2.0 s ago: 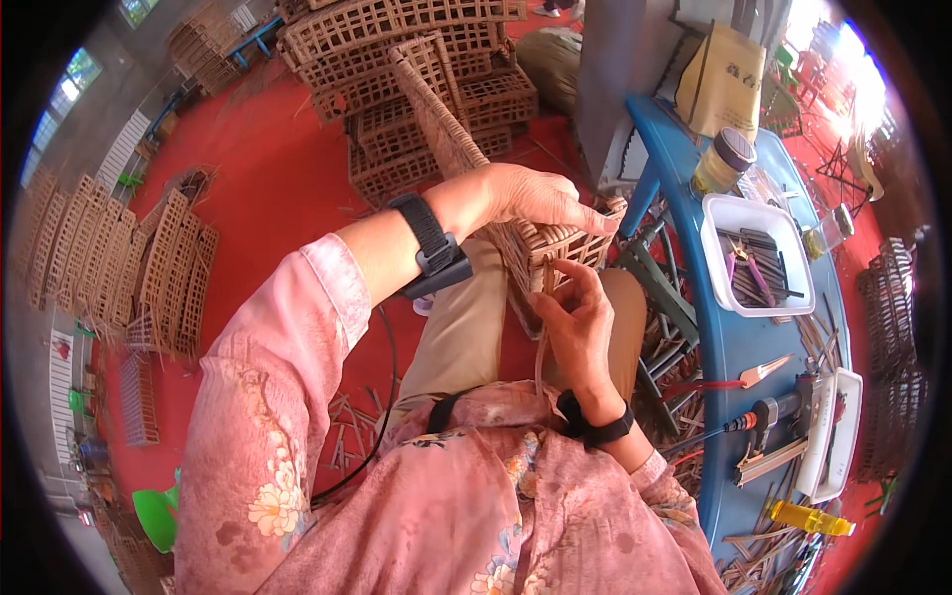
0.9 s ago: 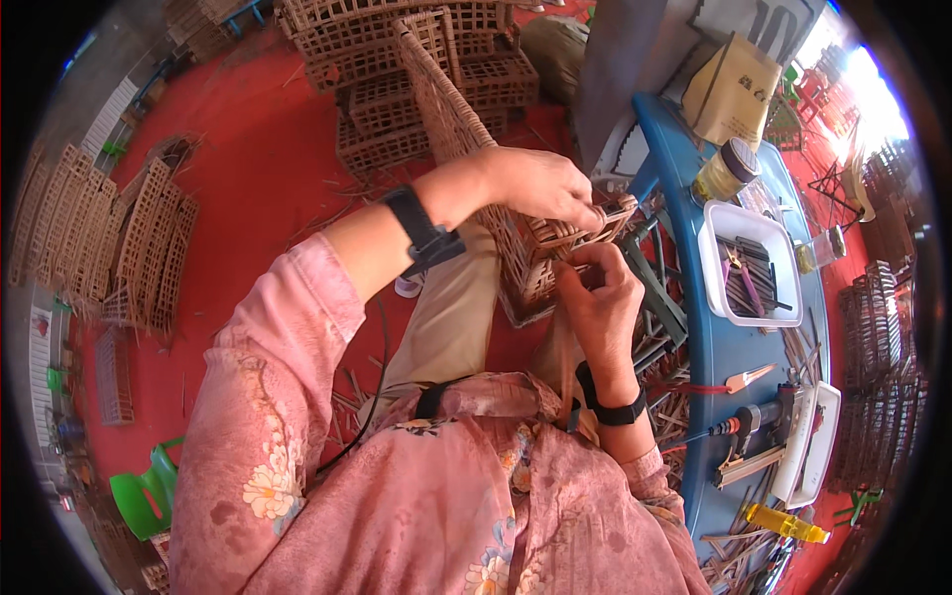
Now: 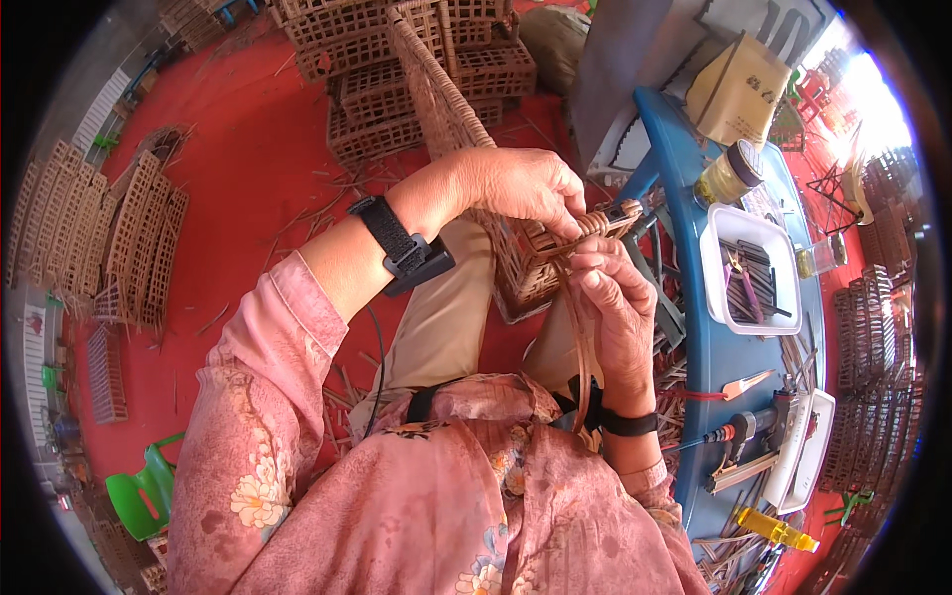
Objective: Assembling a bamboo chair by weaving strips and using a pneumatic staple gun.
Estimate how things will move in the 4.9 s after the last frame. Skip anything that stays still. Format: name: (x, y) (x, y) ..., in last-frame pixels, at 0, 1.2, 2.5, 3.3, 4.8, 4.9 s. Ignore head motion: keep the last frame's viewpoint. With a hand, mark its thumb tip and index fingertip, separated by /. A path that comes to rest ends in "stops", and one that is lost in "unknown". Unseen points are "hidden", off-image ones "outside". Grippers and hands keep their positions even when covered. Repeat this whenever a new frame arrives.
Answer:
woven bamboo chair frame: hidden (466, 145) (466, 150) (452, 158) (466, 208) (465, 209)
long bamboo weaving strips: (580, 335) (548, 325) (554, 330) (572, 321) (523, 330) (523, 329)
right hand: (587, 275)/(576, 259) (565, 275)/(569, 274) (566, 256)/(575, 257) (568, 203)/(573, 202) (567, 223)/(566, 223) (567, 224)/(568, 224)

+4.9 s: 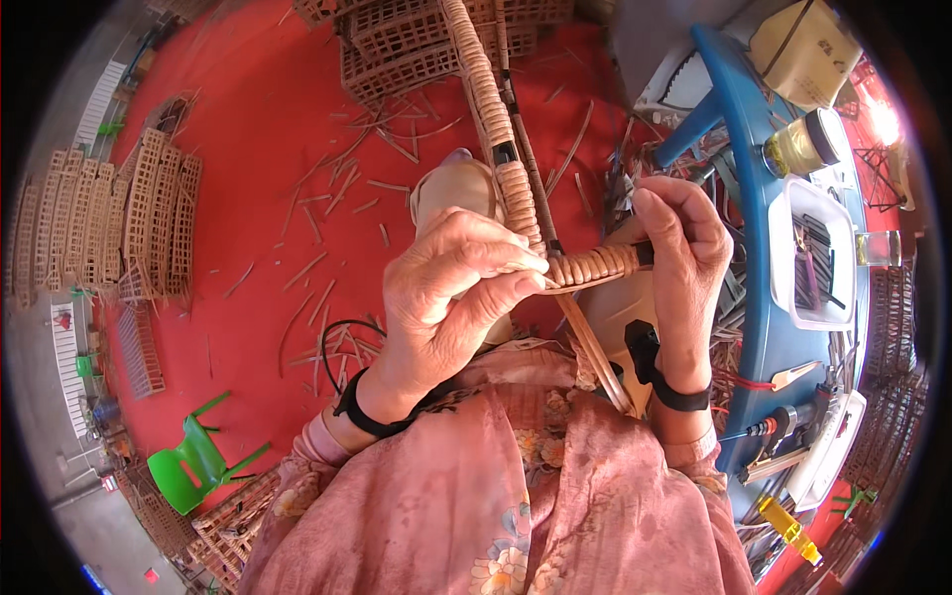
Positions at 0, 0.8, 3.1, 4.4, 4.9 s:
woven bamboo chair frame: (510, 171) (521, 145) stops
long bamboo weaving strips: (586, 339) (598, 340) (601, 366) (555, 374) (545, 369)
gray pneumatic staple gun: (788, 428) (788, 428) (728, 390) (630, 415) (623, 416)
left hand: (536, 283)/(530, 266) (515, 249)/(532, 256) (539, 271)/(535, 260) (559, 256)/(556, 254) (547, 251)/(542, 251)
right hand: (640, 194)/(640, 192) outside/(311, 559) (700, 411)/(694, 403) (570, 443)/(601, 395) (567, 457)/(603, 402)

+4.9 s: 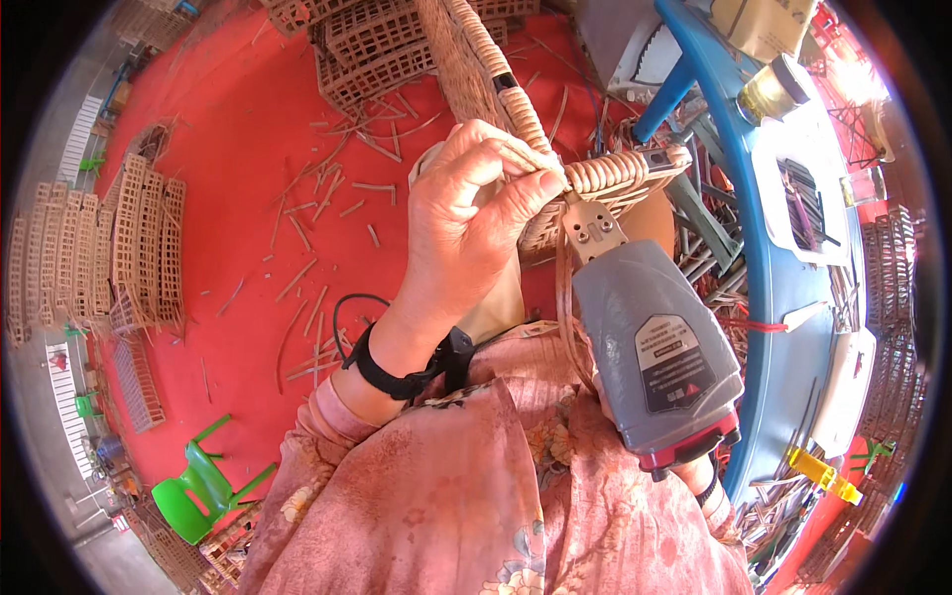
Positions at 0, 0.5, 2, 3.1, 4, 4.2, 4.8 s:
long bamboo weaving strips: (564, 305) (613, 283) (632, 286) (695, 310) (633, 298) stops
gray pneumatic staple gun: (654, 342) (714, 323) (821, 391) stops
pink-handled shears: (799, 205) (799, 205) (808, 195) hidden (690, 218) (670, 214) (620, 195)
left hand: (549, 180)/(544, 181) (558, 171)/(547, 178) (585, 219)/(576, 202) (729, 353)/(714, 180) (558, 215)/(541, 176) (565, 259)/(571, 234) (574, 257)/(581, 233)
right hand: (594, 416)/(623, 353) (659, 378)/(666, 362) (800, 200)/(800, 206) (869, 295)/(844, 214) (675, 247)/(692, 149) (669, 232)/(670, 136) (680, 185)/(640, 113)

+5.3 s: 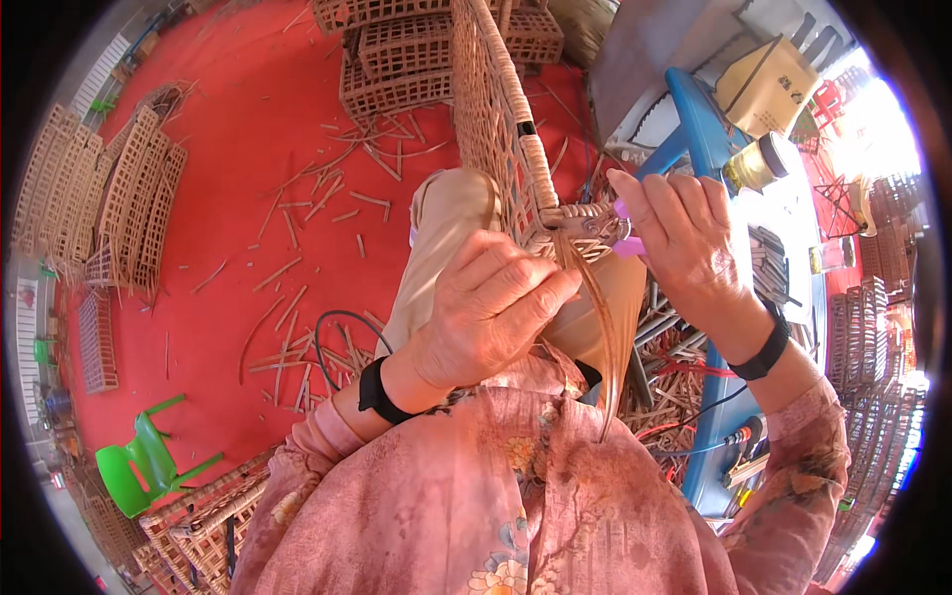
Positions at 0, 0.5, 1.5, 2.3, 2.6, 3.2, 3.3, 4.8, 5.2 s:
woven bamboo chair frame: (513, 149) (513, 149) (513, 149) (512, 165) (510, 166) (520, 168) (520, 168) (517, 183) (515, 183)
long bamboo weaving strips: (607, 327) (618, 329) (482, 120) (538, 107) (518, 100) (479, 153) (482, 175) (509, 121) (514, 120)
pink-handled shears: (607, 229) (609, 248) (758, 273) (764, 263) stops
left hand: (549, 294)/(572, 277) (562, 306)/(564, 278) (538, 209)/(573, 249) (542, 190)/(546, 260) (539, 185)/(560, 249) (552, 210)/(584, 244) (567, 222)/(589, 238) (498, 142)/(498, 211) (502, 136)/(505, 203)
right hand: (647, 242)/(625, 172) (635, 265)/(630, 198) (785, 248)/(816, 251) (542, 252)/(513, 245) (533, 253)/(512, 235) (551, 242)/(533, 232) (547, 241)/(532, 234) (527, 271)/(499, 262) (522, 266)/(504, 255)

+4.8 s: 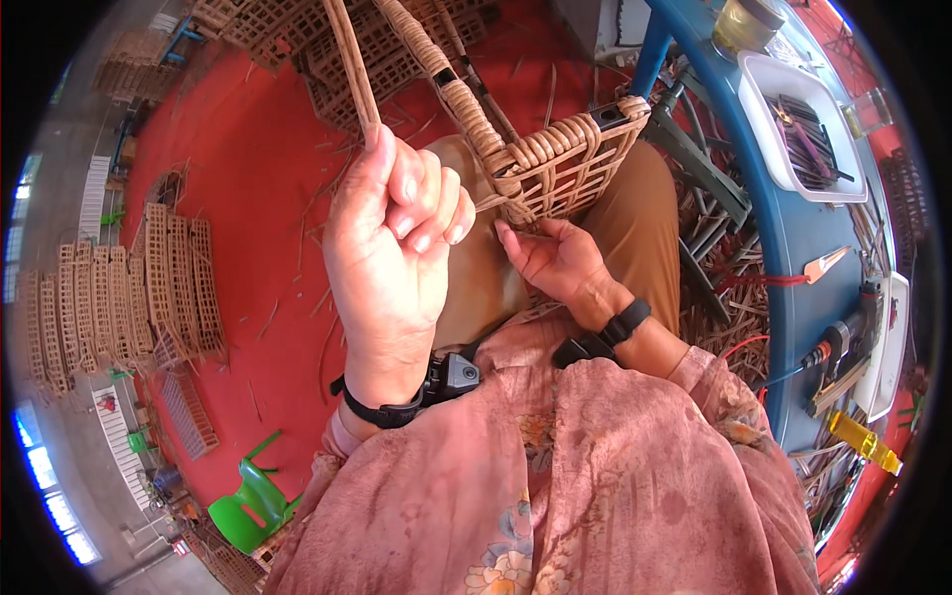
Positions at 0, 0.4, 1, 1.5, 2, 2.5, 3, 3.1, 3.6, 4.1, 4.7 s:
woven bamboo chair frame: (491, 134) (487, 135) (481, 136) (465, 139) (479, 140) (481, 138) (488, 134) (491, 129) (502, 117) (405, 39) (461, 113)
long bamboo weaving strips: (364, 104) (366, 101) (373, 71) (387, 47) (399, 42) (408, 33) (401, 43) (400, 42) (457, 35) outside (542, 27)
left hand: (366, 130)/(391, 201) (365, 122)/(393, 191) (374, 88)/(396, 155) (384, 69)/(404, 132) (389, 59)/(410, 123) (402, 49)/(418, 112) (391, 63)/(400, 123) (393, 64)/(403, 122) (452, 77)/(470, 170) (571, 74)/(556, 93) (528, 5)/outside
right hand: (539, 219)/(507, 220) (532, 216)/(510, 211) (537, 235)/(517, 228) (531, 236)/(516, 229) (539, 230)/(520, 219) (534, 227)/(521, 217) (536, 232)/(524, 219) (538, 231)/(525, 219) (534, 229)/(523, 217) (577, 182)/(568, 174) (584, 79)/(553, 89)

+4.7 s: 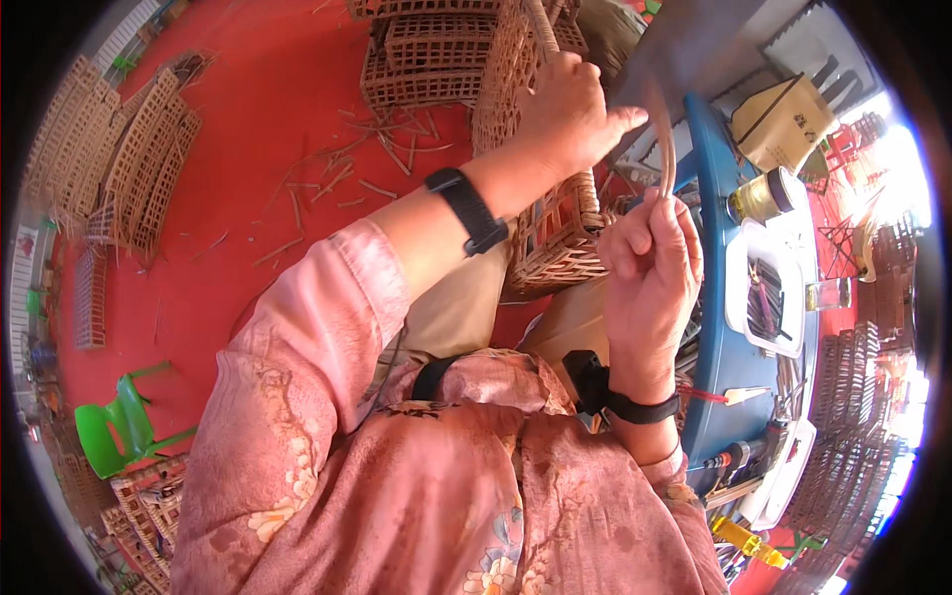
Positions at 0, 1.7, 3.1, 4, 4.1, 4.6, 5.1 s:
woven bamboo chair frame: (538, 164) (548, 151) (552, 154) (566, 116) (571, 100) (555, 164) (555, 164)
long bamboo weaving strips: (665, 156) (646, 116) (587, 118) (556, 145) (547, 79) (658, 325) (614, 366)
left hand: (634, 117)/(589, 80) (613, 237)/(563, 202) (578, 213)/(563, 178) (562, 203)/(538, 136) (555, 194)/(531, 133) (605, 325)/(616, 309) (590, 386)/(586, 364)
right hand: (669, 203)/(645, 197) (657, 94)/(643, 85) (660, 158)/(653, 136) (563, 163)/(577, 149) (568, 148)/(572, 136) (800, 259)/(774, 224) (622, 265)/(605, 270)

